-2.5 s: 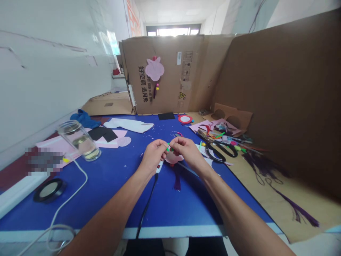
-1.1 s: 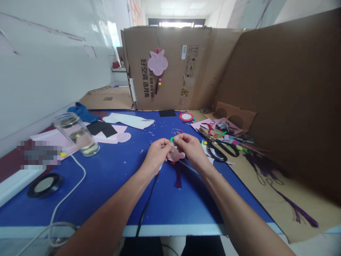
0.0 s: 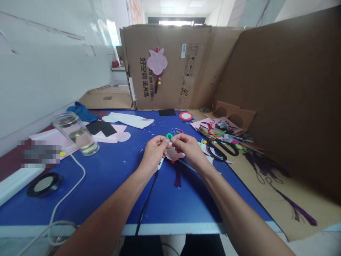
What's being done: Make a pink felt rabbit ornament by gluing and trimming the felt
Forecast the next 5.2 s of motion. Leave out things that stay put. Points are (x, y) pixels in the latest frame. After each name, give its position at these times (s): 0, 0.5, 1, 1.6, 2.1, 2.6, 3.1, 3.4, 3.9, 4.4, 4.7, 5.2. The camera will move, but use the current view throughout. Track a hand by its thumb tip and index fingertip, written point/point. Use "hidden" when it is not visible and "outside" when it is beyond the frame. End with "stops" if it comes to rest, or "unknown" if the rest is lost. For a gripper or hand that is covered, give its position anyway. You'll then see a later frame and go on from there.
pink felt rabbit ornament with purple tassel: (174, 151) (174, 151) (174, 151) (174, 151) (170, 150) (172, 150) (172, 150) (168, 146) (156, 124) (176, 129) (201, 117) (209, 117)
small green pipe cleaner loop: (169, 137) (169, 137) (168, 137) (168, 138) (149, 125) (157, 134) (163, 139) (158, 133) (138, 116) (153, 122) (172, 135) (165, 126)
white hot glue gun: (160, 162) (160, 162) (160, 162) (160, 162) (160, 162) (160, 162) (160, 162) (160, 162) (160, 162) (160, 162) (160, 162) (163, 155)
left hand: (171, 140)/(169, 144) (171, 140)/(170, 145) (169, 142)/(167, 146) (169, 142)/(166, 146) (151, 129)/(149, 133) (157, 137)/(158, 140) (164, 143)/(162, 146) (160, 137)/(159, 139) (141, 118)/(141, 122) (155, 126)/(153, 129) (173, 138)/(171, 143) (166, 159)/(163, 160)
right hand: (173, 142)/(173, 144) (171, 140)/(173, 144) (172, 139)/(172, 143) (171, 141)/(173, 144) (173, 149)/(175, 145) (185, 148)/(186, 149) (185, 148)/(185, 150) (188, 142)/(186, 144) (174, 149)/(173, 148) (180, 132)/(182, 131) (204, 123)/(208, 123) (211, 123)/(213, 122)

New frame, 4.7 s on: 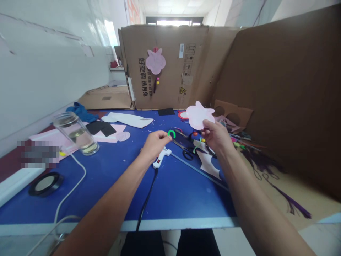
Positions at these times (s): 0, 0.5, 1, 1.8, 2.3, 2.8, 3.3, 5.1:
pink felt rabbit ornament with purple tassel: (199, 116) (207, 115) (223, 106) (197, 118) (196, 122) (195, 121) (196, 122) (179, 126)
small green pipe cleaner loop: (172, 134) (165, 125) stops
white hot glue gun: (162, 154) (163, 152) (141, 156) (120, 150) (120, 149) (117, 148) (117, 146) (114, 149)
left hand: (172, 137)/(171, 141) (165, 158)/(163, 158) (134, 164)/(137, 164) (110, 157)/(111, 161) (108, 156)/(110, 160) (101, 159)/(107, 160) (122, 161)/(118, 157) unknown
right hand: (202, 121)/(206, 121) (209, 121)/(212, 121) (226, 115)/(229, 112) (198, 122)/(203, 122) (198, 126)/(204, 127) (197, 126)/(203, 127) (196, 127)/(203, 127) (186, 131)/(185, 129)

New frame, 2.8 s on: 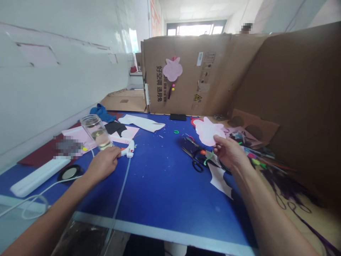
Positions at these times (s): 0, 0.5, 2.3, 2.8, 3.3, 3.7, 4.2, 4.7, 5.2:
pink felt rabbit ornament with purple tassel: (209, 132) (209, 132) (191, 136) (181, 142) (183, 147) (183, 148) (186, 152) stops
left hand: (115, 157)/(120, 159) (133, 162)/(130, 157) unknown
right hand: (211, 136)/(217, 138) (210, 137)/(217, 139) (198, 142)/(197, 139) (186, 146)/(185, 143) (185, 149)/(185, 147) (187, 147)/(188, 148) (189, 147)/(190, 148) (192, 147)/(193, 149) (194, 144)/(193, 147)

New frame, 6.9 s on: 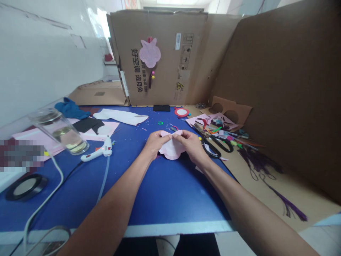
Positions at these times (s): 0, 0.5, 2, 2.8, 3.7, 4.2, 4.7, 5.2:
pink felt rabbit ornament with purple tassel: (172, 145) (172, 145) (174, 144) (175, 143) (175, 137) (176, 132) stops
left hand: (174, 136)/(170, 138) (173, 136)/(172, 137) (171, 133)/(166, 139) (173, 135)/(165, 140) (171, 130)/(167, 136) (170, 129)/(164, 137) (175, 134)/(172, 134) (179, 140)/(174, 139)
right hand: (174, 135)/(174, 138) (173, 136)/(174, 139) (175, 136)/(176, 138) (177, 132)/(179, 136) (180, 130)/(182, 135) (182, 128)/(181, 130) (181, 128)/(181, 131) (183, 127)/(183, 130)

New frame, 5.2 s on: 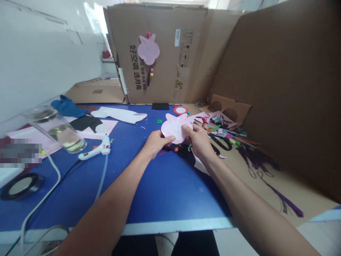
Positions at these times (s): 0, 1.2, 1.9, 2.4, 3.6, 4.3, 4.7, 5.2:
pink felt rabbit ornament with purple tassel: (176, 129) (176, 129) (175, 130) (171, 134) (170, 131) (170, 126) stops
left hand: (178, 138)/(173, 137) (172, 131)/(165, 136) (168, 126)/(163, 134) (167, 127)/(163, 132) (166, 126)/(162, 131) (168, 127)/(166, 129) stops
right hand: (182, 125)/(182, 128) (182, 125)/(183, 128) (180, 126)/(181, 130) (176, 130)/(178, 134) (178, 126)/(179, 133) (176, 130)/(179, 136) stops

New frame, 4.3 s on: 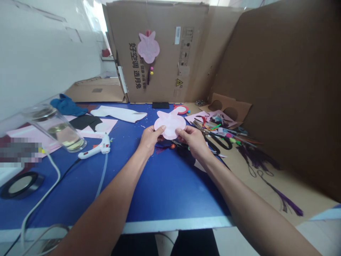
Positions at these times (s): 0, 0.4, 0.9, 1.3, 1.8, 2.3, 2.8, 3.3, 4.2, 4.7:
pink felt rabbit ornament with purple tassel: (170, 124) (171, 124) (170, 124) (170, 125) (169, 125) (178, 121) (170, 123) (166, 123) (177, 167) (158, 144)
left hand: (168, 125)/(166, 128) (167, 124)/(165, 126) (169, 125)/(166, 125) (168, 126)/(166, 125) (165, 124)/(164, 124) (156, 121)/(154, 122) (175, 124)/(171, 119) (168, 125)/(165, 120) (177, 153)/(178, 152) (160, 136)/(159, 136)
right hand: (176, 129)/(179, 135) (175, 130)/(178, 134) (174, 130)/(177, 134) (175, 130)/(177, 135) (176, 128)/(178, 132) (183, 126)/(184, 128) (178, 131)/(176, 133) (169, 137)/(168, 129) (178, 129)/(179, 129) (166, 121)/(165, 121)

